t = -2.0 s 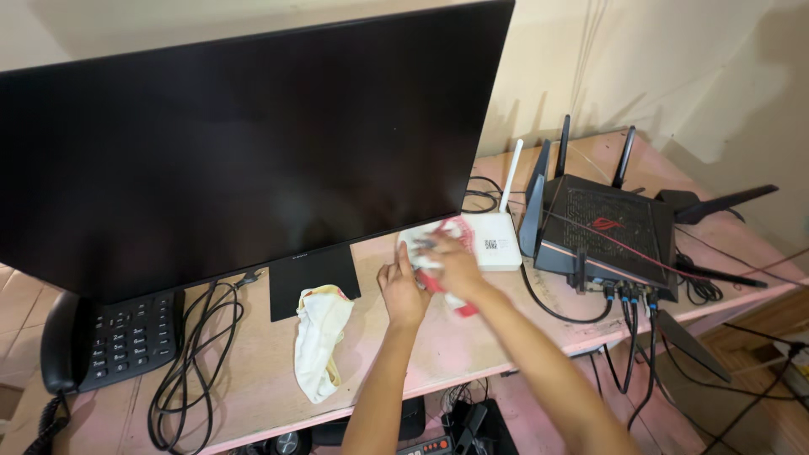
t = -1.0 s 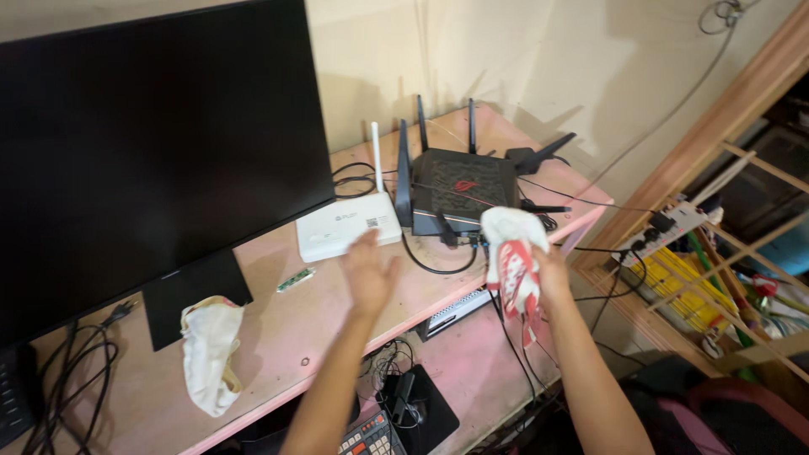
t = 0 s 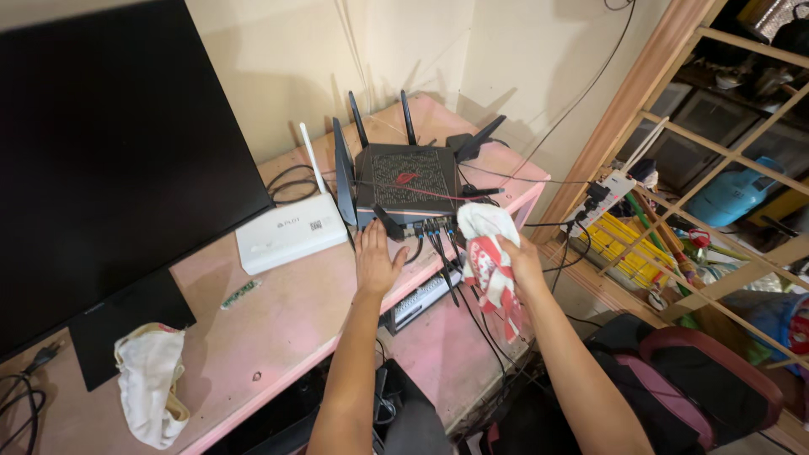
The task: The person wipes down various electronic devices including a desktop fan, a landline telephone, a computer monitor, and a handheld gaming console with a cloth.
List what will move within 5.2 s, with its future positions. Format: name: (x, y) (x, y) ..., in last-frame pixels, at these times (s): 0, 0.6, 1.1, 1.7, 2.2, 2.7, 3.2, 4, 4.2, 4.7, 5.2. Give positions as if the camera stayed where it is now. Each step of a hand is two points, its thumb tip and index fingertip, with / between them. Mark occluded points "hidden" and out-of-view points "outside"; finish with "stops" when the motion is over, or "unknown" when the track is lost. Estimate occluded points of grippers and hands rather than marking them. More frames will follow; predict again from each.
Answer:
red and white patterned cloth: (490, 257) (417, 188) (421, 157) (452, 120) (502, 141) (492, 146) (504, 137) (529, 141) (523, 129) (408, 194) (405, 180)
left hand: (407, 249)/(380, 221) (362, 216)/(346, 193) (354, 173)/(336, 156) (398, 139)/(393, 111) (446, 120)/(450, 90) (437, 129)/(435, 102) (426, 134)/(423, 111) (423, 177)/(417, 158) (418, 172)/(415, 154) (349, 186)/(346, 165) (351, 216)/(347, 196)
right hand: (499, 238)/(494, 232) (418, 170)/(426, 149) (419, 154)/(419, 148) (450, 100)/(439, 84) (496, 127)/(492, 106) (484, 139)/(479, 129) (510, 122)/(512, 120) (511, 148)/(503, 145) (523, 123)/(511, 112) (395, 200)/(385, 180) (395, 185)/(375, 176)

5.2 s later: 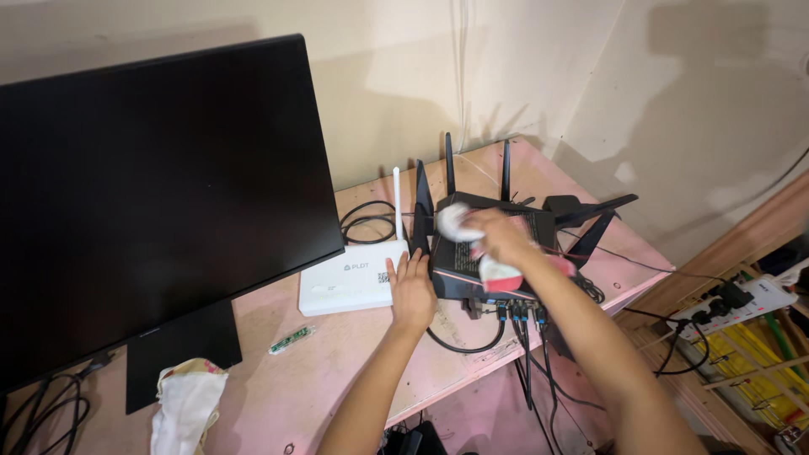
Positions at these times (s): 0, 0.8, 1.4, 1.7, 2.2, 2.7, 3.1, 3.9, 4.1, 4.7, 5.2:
red and white patterned cloth: (490, 246) (483, 272) (480, 249) (493, 237) (542, 276) (512, 277) (543, 278) (575, 307) (634, 355) (581, 316) (571, 329)
black router with multiple antennas: (490, 244) (490, 244) (490, 244) (490, 244) (490, 244) (490, 244) (490, 244) (490, 244) (490, 244) (490, 244) (501, 230)
left hand: (424, 280)/(423, 256) (427, 270)/(406, 236) (426, 267)/(409, 245) (427, 265)/(408, 240) (440, 232)/(427, 224) (438, 226)/(430, 223) (438, 228)/(427, 224) (443, 260)/(434, 252) (441, 264)/(418, 242) (463, 301)/(459, 262) (456, 286)/(453, 257)
right hand: (478, 249)/(457, 235) (466, 279)/(441, 263) (460, 270)/(442, 258) (475, 244)/(462, 229) (536, 264)/(521, 245) (496, 271)/(476, 253) (547, 276)/(527, 249) (574, 305)/(563, 291) (653, 318)/(652, 314) (573, 285)/(594, 268) (552, 304)/(592, 279)

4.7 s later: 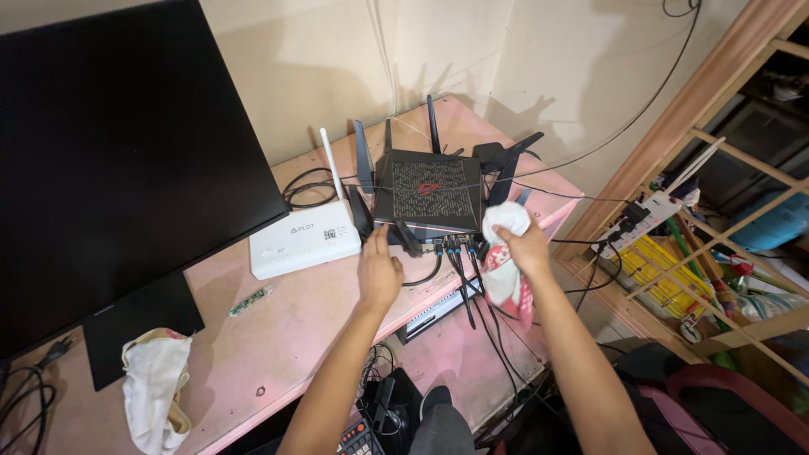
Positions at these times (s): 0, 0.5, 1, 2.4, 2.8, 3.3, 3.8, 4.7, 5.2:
red and white patterned cloth: (507, 258) (500, 271) (504, 238) (415, 268) (398, 270) (361, 234) (362, 273) (358, 237) (436, 260)
black router with multiple antennas: (429, 191) (425, 189) (428, 170) (435, 159) stops
white PLDT router: (303, 239) (303, 239) (303, 239) (303, 239) (276, 231) (266, 194) (279, 201) (286, 206) (312, 208)
left hand: (395, 258)/(386, 223) (391, 247)/(384, 221) (404, 230)/(395, 206) (352, 256)/(353, 235) (348, 250)/(347, 229) (314, 220)/(303, 190) (255, 222)/(239, 215) (262, 229)/(221, 225) (315, 241)/(288, 234)
right hand: (496, 230)/(514, 213) (480, 251)/(512, 223) (489, 222)/(512, 193) (407, 265)/(410, 230) (394, 249)/(405, 235) (362, 225)/(355, 205) (361, 245)/(347, 245) (334, 262)/(350, 230) (428, 263)/(424, 250)

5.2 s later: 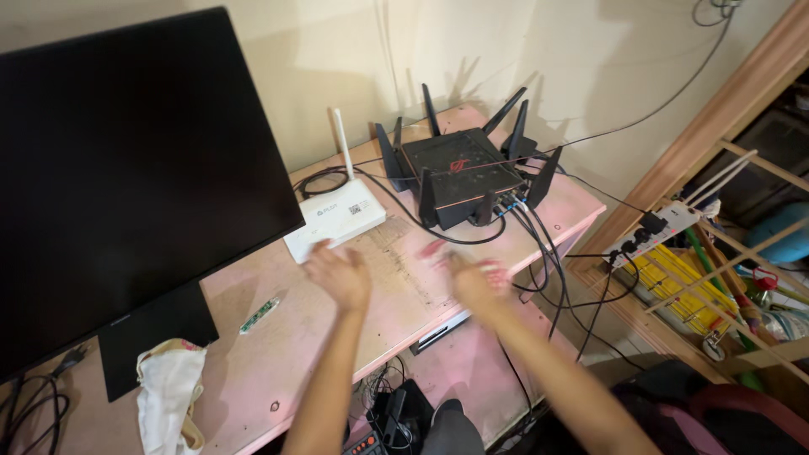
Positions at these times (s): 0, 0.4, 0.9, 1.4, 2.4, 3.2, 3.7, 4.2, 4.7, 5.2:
red and white patterned cloth: (465, 268) (549, 278) (596, 294) (587, 210) (619, 237) (515, 249) (472, 274) (432, 276) (411, 284) (270, 401)
white cloth with yellow trim: (169, 397) (169, 397) (169, 397) (169, 397) (169, 397) (169, 397) (169, 397) (169, 397) (169, 397) (154, 372)
left hand: (347, 249)/(319, 242) (448, 240)/(446, 221) (565, 241)/(570, 218) (554, 240)/(563, 217) (540, 247)/(550, 226) (401, 277)/(397, 256) (371, 289)/(369, 274) (362, 297)/(362, 266) (368, 305)/(363, 276) (174, 395)/(153, 370)
right hand: (457, 271)/(452, 257) (534, 260)/(535, 252) (598, 254)/(596, 241) (575, 202)/(575, 186) (639, 216)/(632, 192) (515, 245)/(512, 236) (491, 260)/(476, 237) (421, 273)/(422, 262) (396, 272)/(393, 249) (253, 393)/(236, 376)

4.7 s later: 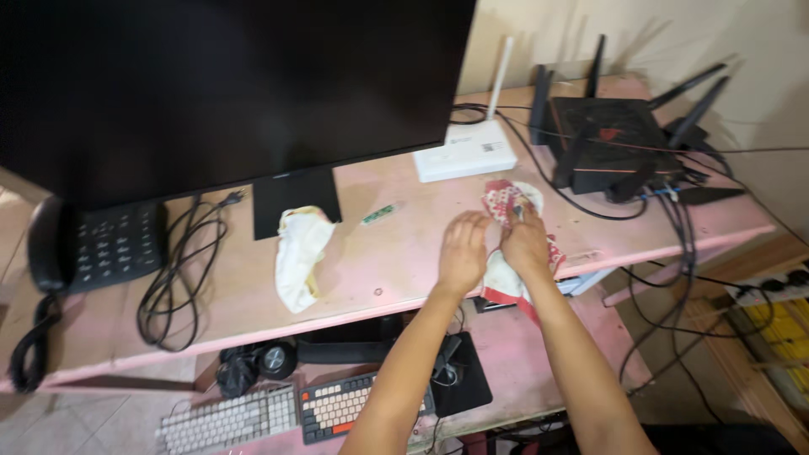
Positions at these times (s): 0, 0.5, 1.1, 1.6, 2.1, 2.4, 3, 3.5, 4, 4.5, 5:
red and white patterned cloth: (516, 243) (372, 289) (322, 316) (319, 282) (308, 347) (324, 345) (370, 393) (443, 386) (469, 386) (450, 364) (434, 368)
white cloth with yellow trim: (302, 257) (308, 230) (238, 262) (150, 345) (156, 383) (207, 376) (338, 365) (427, 359) (453, 357) (437, 338) (422, 344)
left hand: (480, 243)/(486, 216) (315, 253)/(307, 229) (235, 279)/(232, 256) (139, 374)/(136, 354) (151, 411)/(151, 393) (213, 397)/(209, 380) (329, 373)/(319, 343) (397, 369)/(383, 337) (410, 363)/(403, 335) (414, 348)/(413, 326) (401, 354)/(402, 336)
right hand: (506, 227)/(511, 206) (361, 278)/(352, 260) (333, 337)/(318, 325) (312, 282)/(306, 277) (307, 316)/(303, 306) (323, 313)/(317, 311) (355, 351)/(359, 347) (440, 356)/(446, 342) (468, 354)/(471, 341) (445, 340)/(450, 324) (429, 345)/(438, 328)

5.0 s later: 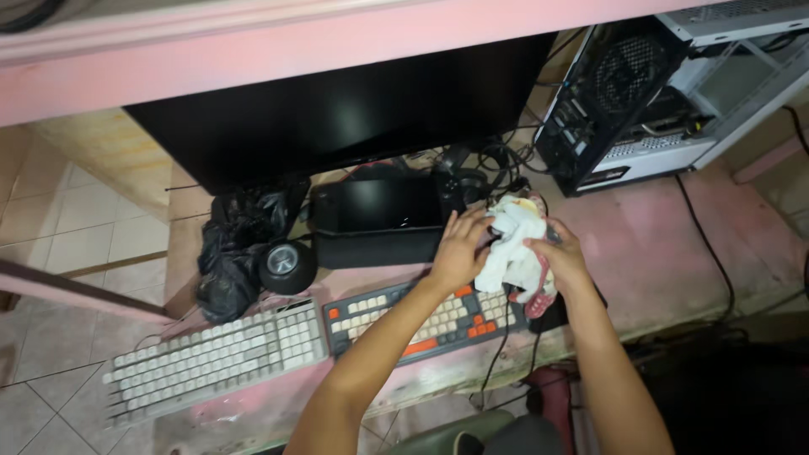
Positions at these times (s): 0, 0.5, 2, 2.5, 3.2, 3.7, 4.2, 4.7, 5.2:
red and white patterned cloth: (537, 278) (456, 313) (352, 254) (212, 321) outside outside hidden hidden hidden
white cloth with yellow trim: (512, 246) (419, 290) (359, 316) (326, 344) hidden hidden hidden hidden hidden
black plastic bag: (240, 250) (240, 250) (207, 228) (74, 336) outside hidden hidden hidden hidden
left hand: (490, 251)/(494, 218) (377, 277)/(368, 245) (240, 281)/(190, 269) (142, 380)/(105, 371) outside unknown
right hand: (530, 242)/(538, 218) (422, 282)/(426, 252) (320, 242)/(318, 227) (172, 306)/(152, 285) outside unknown

